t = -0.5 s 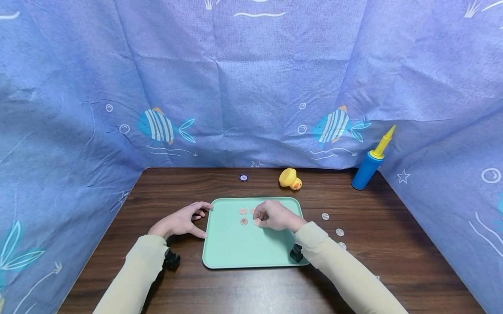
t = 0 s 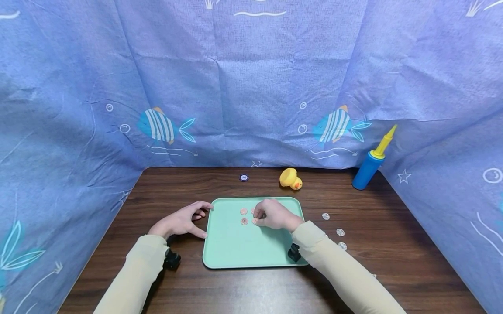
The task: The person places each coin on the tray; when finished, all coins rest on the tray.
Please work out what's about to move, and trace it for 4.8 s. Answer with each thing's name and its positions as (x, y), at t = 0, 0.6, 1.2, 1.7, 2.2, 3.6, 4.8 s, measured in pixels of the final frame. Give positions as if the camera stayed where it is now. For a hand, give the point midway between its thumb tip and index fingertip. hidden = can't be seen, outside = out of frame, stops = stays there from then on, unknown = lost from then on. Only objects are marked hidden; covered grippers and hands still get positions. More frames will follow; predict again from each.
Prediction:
patterned white button-like coin: (325, 216) (325, 216) hidden hidden (325, 216) (324, 216) (305, 212)
right hand: (254, 222) (254, 222) (286, 216) (315, 222) (327, 219) (324, 219) (304, 214)

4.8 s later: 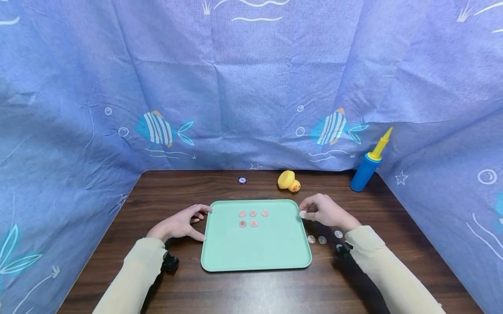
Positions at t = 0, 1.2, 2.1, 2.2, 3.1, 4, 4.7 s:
patterned white button-like coin: (303, 214) (267, 223) stops
right hand: (302, 216) (267, 225) (266, 226) (265, 226) (267, 225) (308, 222) (311, 239)

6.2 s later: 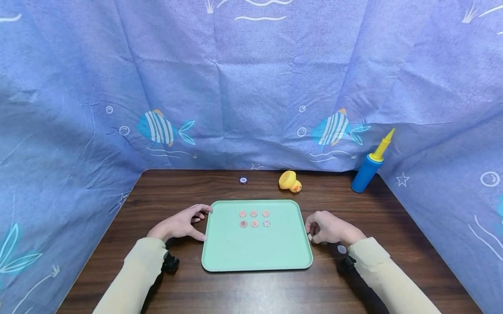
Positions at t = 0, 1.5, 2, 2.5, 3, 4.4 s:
patterned white button-like coin: (310, 236) (312, 227) (300, 221) (276, 227) (261, 231) (246, 236)
right hand: (312, 240) (311, 229) (299, 224) (276, 228) (261, 234) (246, 237)

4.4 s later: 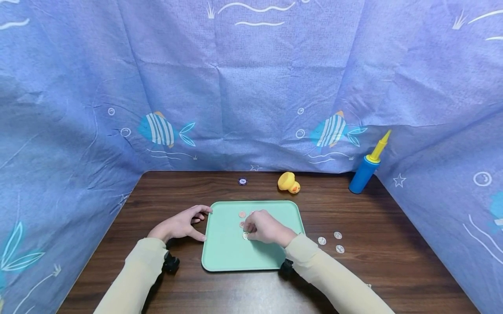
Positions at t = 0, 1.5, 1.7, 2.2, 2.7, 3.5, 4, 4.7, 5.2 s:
patterned white button-like coin: (321, 241) (321, 241) (321, 241) (321, 240) (321, 240) (321, 240) (321, 239) (320, 237) (306, 224)
right hand: (245, 236) (294, 225) (307, 228) (320, 243) (321, 243) (322, 243) (321, 244) (321, 240) (305, 226)

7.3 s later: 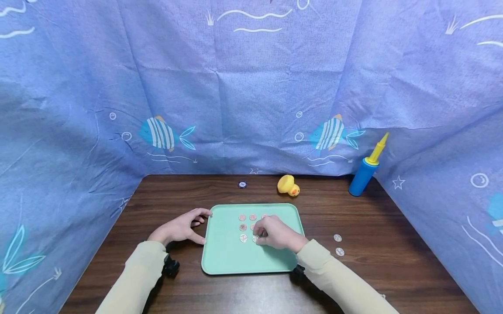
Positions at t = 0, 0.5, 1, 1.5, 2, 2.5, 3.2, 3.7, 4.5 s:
right hand: (255, 241) (256, 239) (271, 237) (303, 232) (331, 237) (337, 239) stops

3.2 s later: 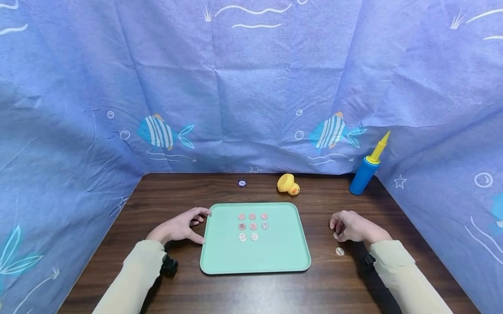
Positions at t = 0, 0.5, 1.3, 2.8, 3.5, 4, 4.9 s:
patterned white button-like coin: (336, 235) (336, 236) (335, 236) (292, 231) (272, 234) (267, 236) (265, 237)
right hand: (338, 238) (338, 240) (337, 240) (291, 233) (271, 239) stops

